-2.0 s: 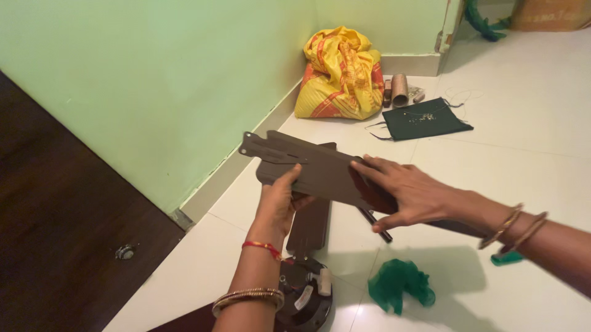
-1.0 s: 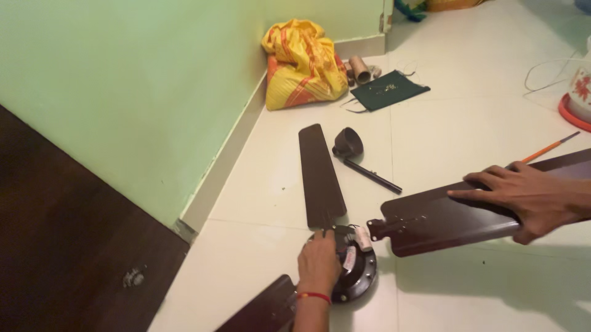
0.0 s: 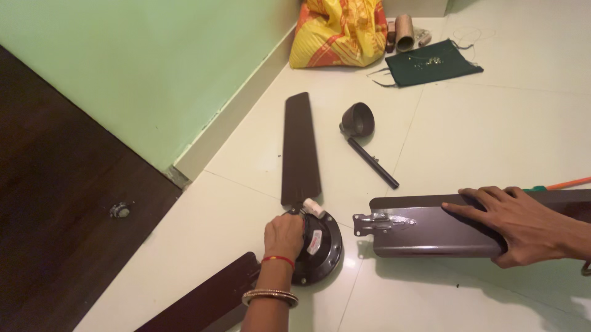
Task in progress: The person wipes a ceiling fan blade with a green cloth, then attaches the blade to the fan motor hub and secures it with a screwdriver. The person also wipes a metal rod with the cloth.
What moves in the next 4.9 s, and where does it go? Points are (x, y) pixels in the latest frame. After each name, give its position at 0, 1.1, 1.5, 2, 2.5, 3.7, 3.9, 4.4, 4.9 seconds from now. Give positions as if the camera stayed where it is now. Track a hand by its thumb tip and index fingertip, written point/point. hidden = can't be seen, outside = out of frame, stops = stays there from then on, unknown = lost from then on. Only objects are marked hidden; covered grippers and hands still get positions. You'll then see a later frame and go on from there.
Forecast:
dark brown fan blade: (489, 224) (464, 267) (464, 267) (465, 267) (465, 271) (465, 271) (465, 271) (465, 271) (452, 257)
fan motor hub with two blades: (304, 246) (304, 241) (305, 241) (304, 242) (307, 243) (308, 199) (308, 199) (308, 199) (305, 232)
green cloth: (410, 222) (410, 222) (410, 222) (410, 222) (401, 216) (456, 142) stops
small screw: hidden hidden (375, 155) (375, 155) (375, 155) (373, 134) (372, 134) hidden hidden
left hand: (295, 230)/(297, 232) (299, 225)/(297, 228) (300, 225)/(298, 227) (300, 225)/(297, 227) (313, 227)/(299, 224) (358, 148)/(359, 149) (359, 150)/(360, 150) (341, 169)/(343, 167) (326, 246)/(326, 210)
right hand: (506, 262)/(447, 204) (456, 302)/(415, 238) (448, 306)/(413, 239) (446, 308)/(415, 237) (412, 224)/(397, 200) (374, 146)/(374, 145) (375, 145)/(373, 144) (372, 198)/(371, 197) (366, 208)/(369, 209)

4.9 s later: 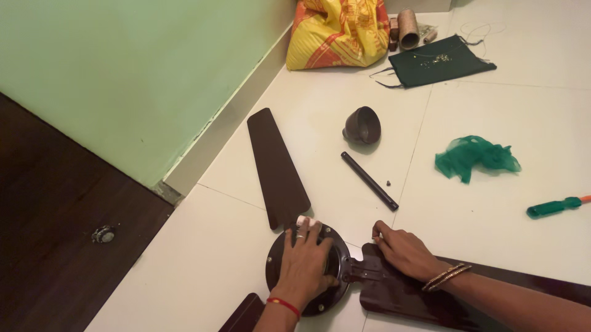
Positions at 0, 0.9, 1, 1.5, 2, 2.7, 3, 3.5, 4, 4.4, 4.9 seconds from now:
left hand: (332, 286)/(331, 243) (331, 293)/(342, 254) (330, 291)/(344, 255) (333, 296)/(346, 263) (335, 293)/(348, 262) (336, 293)/(345, 263) (336, 291)/(346, 261) (334, 288)/(346, 259) (334, 288)/(340, 264) stops
right hand: (376, 237)/(380, 237) (376, 240)/(380, 239) (375, 240)/(379, 238) (378, 240)/(382, 239) (377, 239)/(383, 240) (378, 239)/(383, 239) (377, 240)/(383, 239) (361, 267)/(360, 262) (356, 264)/(358, 261) (351, 262)/(357, 259) (351, 263)/(357, 262)

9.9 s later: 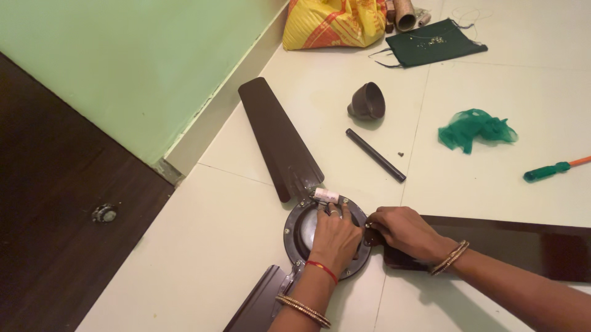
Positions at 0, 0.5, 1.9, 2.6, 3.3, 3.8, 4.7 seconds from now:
left hand: (352, 252)/(348, 231) (352, 237)/(349, 227) (354, 253)/(349, 232) stops
right hand: (373, 231)/(365, 223) (373, 231)/(373, 227) (371, 232)/(376, 226) (372, 228)/(379, 226) (376, 229)/(372, 226) (377, 230)/(374, 227) (373, 226)/(376, 224)

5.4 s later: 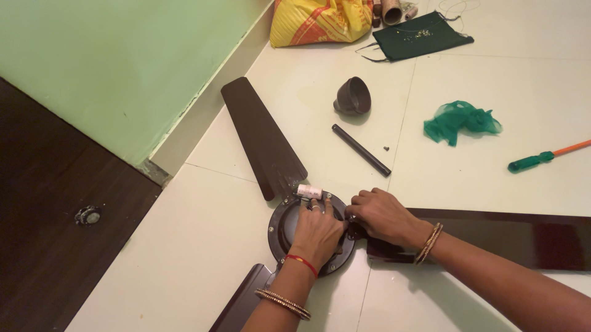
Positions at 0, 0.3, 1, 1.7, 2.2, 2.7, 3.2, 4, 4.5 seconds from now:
small screw: (386, 148) (386, 148) (386, 148) (386, 148) (386, 148) (386, 148) (386, 148) (383, 168) (352, 233)
left hand: (338, 249)/(337, 228) (334, 249)/(333, 230) (337, 243)/(337, 229) (338, 246)/(335, 227) (337, 249)/(335, 226) (337, 249)/(347, 221) (347, 156)/(356, 146) (357, 164)/(361, 152) (321, 234)/(319, 200)
right hand: (361, 222)/(356, 217) (353, 220)/(353, 217) (360, 218)/(356, 216) (360, 223)/(357, 222) (354, 224)/(360, 218) (404, 200)/(404, 196) (402, 160)/(404, 152) (383, 171)/(385, 169) (359, 234)/(355, 227)

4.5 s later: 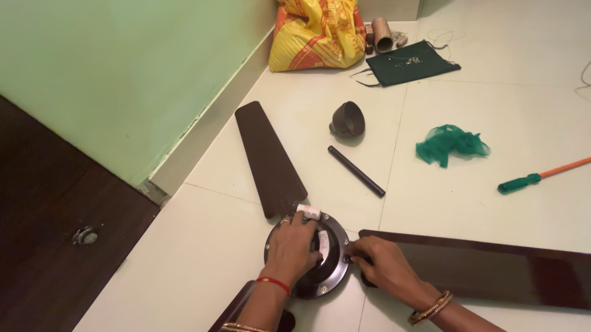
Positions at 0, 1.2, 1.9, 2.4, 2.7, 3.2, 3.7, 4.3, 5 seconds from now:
left hand: (317, 258)/(314, 223) (322, 273)/(328, 231) (323, 273)/(328, 230) (322, 273)/(326, 233) (323, 270)/(327, 233) stops

